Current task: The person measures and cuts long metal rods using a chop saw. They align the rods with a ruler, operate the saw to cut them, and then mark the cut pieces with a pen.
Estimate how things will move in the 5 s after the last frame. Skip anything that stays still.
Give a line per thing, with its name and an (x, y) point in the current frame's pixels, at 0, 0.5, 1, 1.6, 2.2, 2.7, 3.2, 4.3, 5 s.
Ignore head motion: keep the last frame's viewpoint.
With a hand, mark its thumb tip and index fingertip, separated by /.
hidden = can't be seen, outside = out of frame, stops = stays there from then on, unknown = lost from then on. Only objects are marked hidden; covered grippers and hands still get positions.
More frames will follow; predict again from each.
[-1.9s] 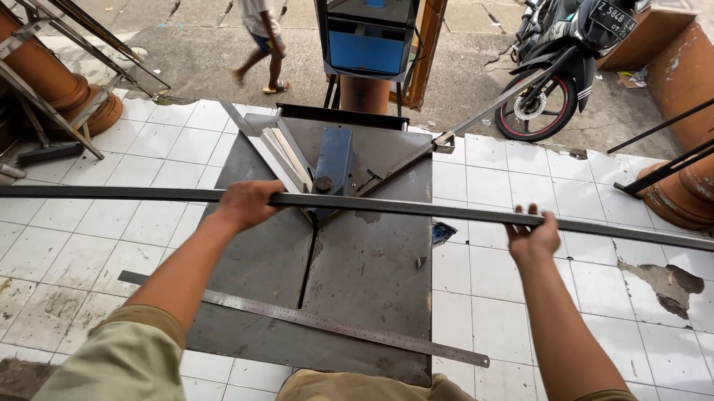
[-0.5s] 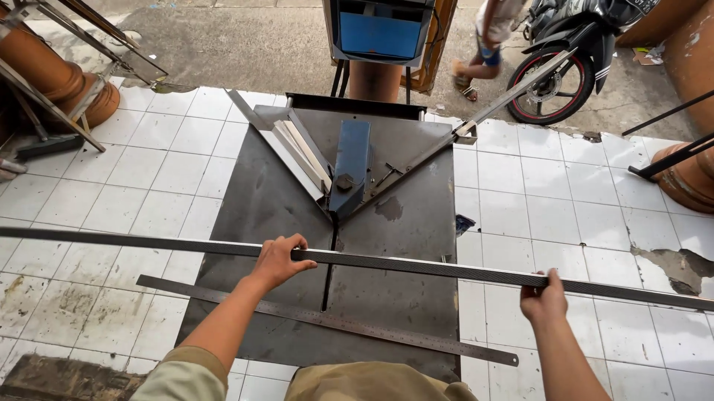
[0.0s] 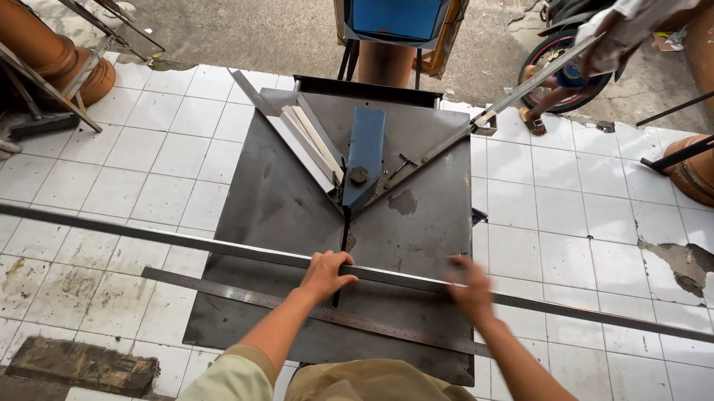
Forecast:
long black frame moulding strip: (357, 272) (353, 248) (332, 233) (342, 231) (353, 228) (359, 225) (364, 228) (374, 247) (365, 244)
steel ruler: (318, 312) (318, 312) (318, 312) (318, 312) (318, 312) (318, 312) (318, 312) (353, 290) (327, 261)
left hand: (356, 278)/(350, 264) (278, 244)/(277, 237) (310, 235)/(306, 225) (302, 230)/(305, 221) (321, 227)/(322, 217) (304, 225)/(306, 214) (307, 229)/(309, 218) (311, 248)/(320, 239) (323, 242)/(316, 237)
right hand: (451, 278)/(458, 259) (436, 271)/(426, 254) (424, 255)/(416, 234) (421, 245)/(420, 231) (388, 235)/(387, 223) (406, 235)/(406, 225) (424, 239)/(422, 229) (360, 297)/(357, 284) (339, 272)/(341, 259)

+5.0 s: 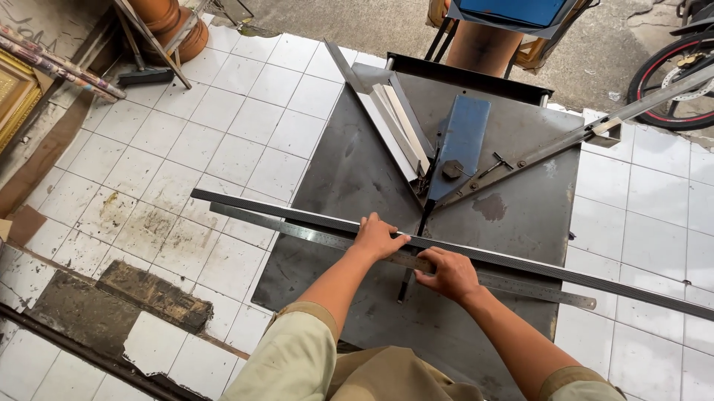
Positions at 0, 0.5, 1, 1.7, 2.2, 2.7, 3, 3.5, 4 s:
steel ruler: (396, 256) (398, 254) (401, 248) (406, 247) (394, 242) (398, 244) (406, 243) (395, 236) (380, 238)
left hand: (406, 238)/(395, 231) (400, 258)/(395, 231) (386, 251)/(390, 233) (371, 247)/(381, 237) (370, 247)/(379, 235) (363, 243)/(367, 231) (367, 241)/(368, 228) (363, 238)/(365, 225) (345, 241)/(346, 228)
right hand: (416, 272)/(420, 259) (408, 264)/(409, 244) (413, 260)/(415, 245) (414, 257)/(413, 243) (413, 256)/(412, 242) (422, 261)/(415, 243) (478, 271)/(469, 253) (493, 266)/(495, 249) (499, 268)/(499, 250)

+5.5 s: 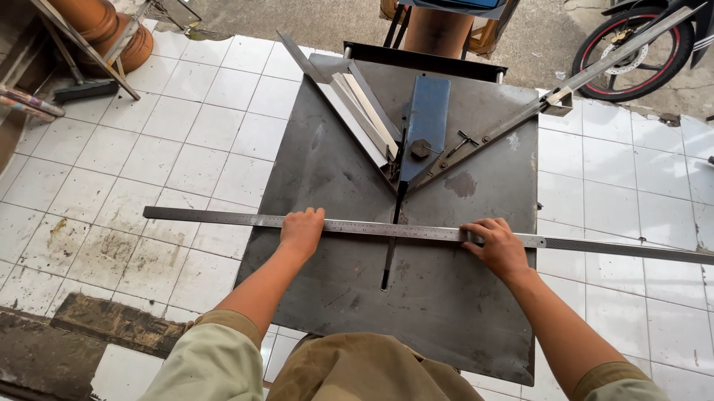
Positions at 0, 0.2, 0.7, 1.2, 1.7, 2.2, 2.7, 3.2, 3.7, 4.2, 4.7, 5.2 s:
long black frame moulding strip: (430, 234) (429, 234) (429, 235) (434, 235) (435, 236) (436, 235) (438, 235) (438, 235) (437, 236) (431, 229) (415, 215) (410, 206)
steel ruler: (346, 227) (346, 225) (348, 226) (349, 227) (347, 229) (347, 228) (350, 233) (349, 240) (349, 271) stops
left hand: (306, 237)/(315, 228) (304, 238)/(314, 228) (305, 238)/(315, 228) (352, 237)/(353, 224) (356, 245)/(368, 233) (388, 240)/(370, 239) (387, 230)/(370, 229) (380, 236)/(367, 233) (369, 240)/(363, 235) (352, 229)/(346, 221) (331, 206)/(334, 197) (356, 199)/(356, 189)
right hand: (466, 246)/(462, 229) (470, 247)/(468, 229) (470, 246)/(469, 231) (473, 246)/(471, 232) (472, 250)/(470, 231) (476, 255)/(474, 235) (485, 266)/(476, 252) (477, 281)/(464, 257) (482, 295)/(467, 277) (469, 240)/(469, 223) (446, 225)/(446, 213) (447, 220)/(448, 209)

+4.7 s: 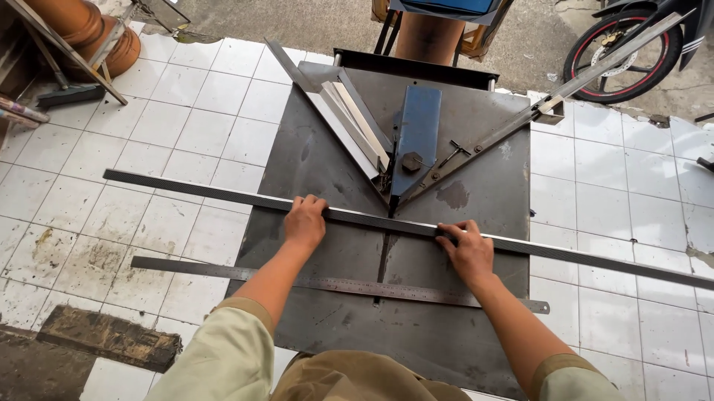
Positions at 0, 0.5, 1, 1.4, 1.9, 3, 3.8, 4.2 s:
long black frame moulding strip: (408, 227) (403, 218) (404, 206) (408, 211) (557, 257) (562, 271) (502, 268) (479, 261)
short black moulding piece: hidden hidden hidden hidden (272, 201) (388, 366) (388, 366) (372, 384)
left hand: (322, 219)/(325, 210) (347, 211)/(348, 201) (350, 199)/(350, 190) (348, 204)/(348, 196) (331, 243)/(346, 247) (383, 273)/(393, 252) (265, 265)/(273, 249) (372, 342)/(380, 326)
right hand: (439, 237)/(439, 225) (440, 233)/(442, 221) (441, 220)/(443, 208) (440, 226)/(442, 214) (441, 232)/(443, 222) (423, 252)/(423, 241) (474, 269)/(467, 252) (454, 265)/(447, 248)

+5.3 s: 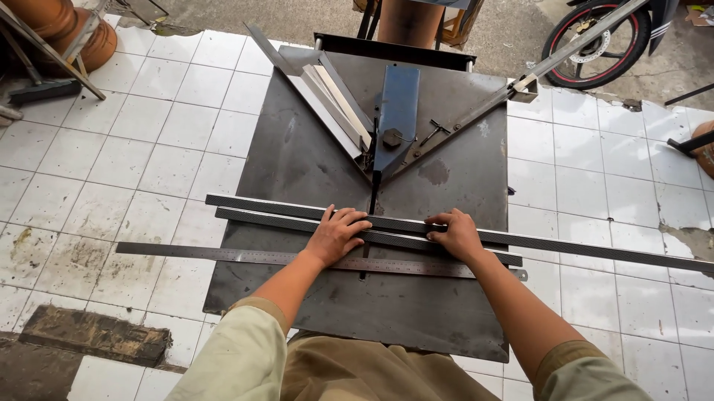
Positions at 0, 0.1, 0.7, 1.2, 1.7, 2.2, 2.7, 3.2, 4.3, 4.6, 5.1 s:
long black frame moulding strip: (463, 232) (463, 232) (461, 232) (460, 230) (458, 228) (454, 228) (422, 225) (390, 206) (390, 181) (529, 211) (546, 225)
short black moulding piece: (368, 236) (367, 232) (359, 227) (355, 227) (351, 233) (351, 288) (383, 274) stops
short black moulding piece: hidden hidden hidden hidden hidden hidden hidden hidden hidden (228, 155) (315, 252)
left hand: (362, 241)/(369, 225) (359, 239)/(366, 225) (353, 234)/(355, 226) (348, 234)/(353, 222) (348, 239)/(353, 224) (373, 297)/(382, 283) (348, 225)/(353, 211) (290, 200)/(288, 185) (336, 176)/(334, 172) (318, 184)/(334, 179) (424, 276)/(438, 270)
right hand: (430, 234)/(427, 220) (431, 231)/(427, 220) (431, 243)/(426, 221) (439, 232)/(427, 224) (438, 230)/(429, 224) (432, 230)/(423, 225) (391, 227)/(379, 215) (436, 219)/(433, 210) (426, 191)/(424, 182) (424, 199)/(423, 191) (426, 204)/(425, 201)

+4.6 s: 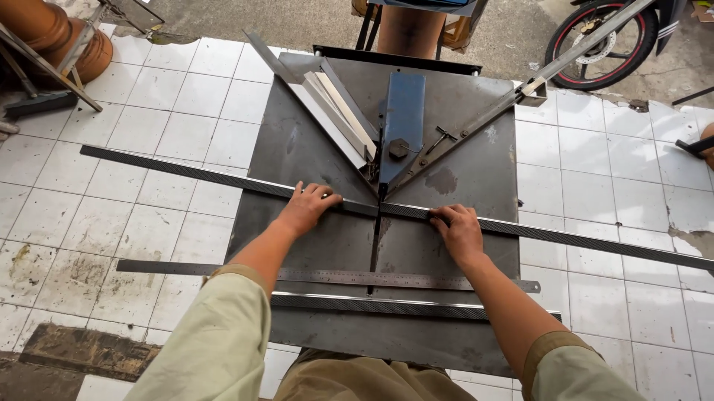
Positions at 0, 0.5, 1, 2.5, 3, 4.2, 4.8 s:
long black frame moulding strip: (544, 235) (565, 252) (588, 256) (382, 252) (373, 272) (369, 287) (372, 281)
short black moulding piece: (396, 309) (396, 309) (396, 309) (401, 334) (427, 358) stops
short black moulding piece: (229, 180) (322, 283) (371, 308) (393, 312) (418, 340) stops
left hand: (322, 206)/(339, 201) (435, 305)/(450, 299) (497, 321)/(506, 320) (343, 280)/(326, 270) (336, 302)/(327, 295) (314, 337)/(308, 336) (335, 305)/(333, 303)
right hand: (433, 222)/(432, 213) (436, 229)/(435, 225) (448, 236)/(432, 225) (418, 337)/(403, 303) (443, 355)/(423, 323) (447, 252)/(444, 240) (468, 215)/(461, 223)

